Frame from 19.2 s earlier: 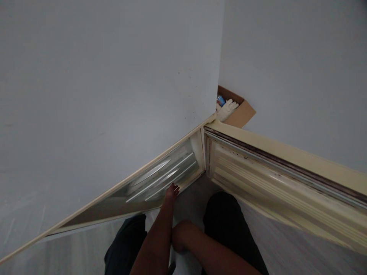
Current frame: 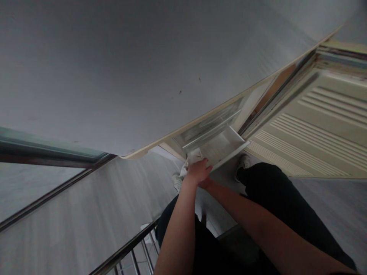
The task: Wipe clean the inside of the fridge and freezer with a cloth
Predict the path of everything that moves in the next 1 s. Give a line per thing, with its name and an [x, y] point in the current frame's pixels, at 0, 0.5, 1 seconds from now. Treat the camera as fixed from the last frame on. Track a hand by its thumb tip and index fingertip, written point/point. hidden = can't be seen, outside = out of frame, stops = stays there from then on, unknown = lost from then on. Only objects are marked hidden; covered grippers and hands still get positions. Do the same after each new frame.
white cloth: [192, 159] [192, 162] [197, 187]
left hand: [211, 167]/[208, 162] [202, 171]/[202, 166] [204, 168]/[204, 164]

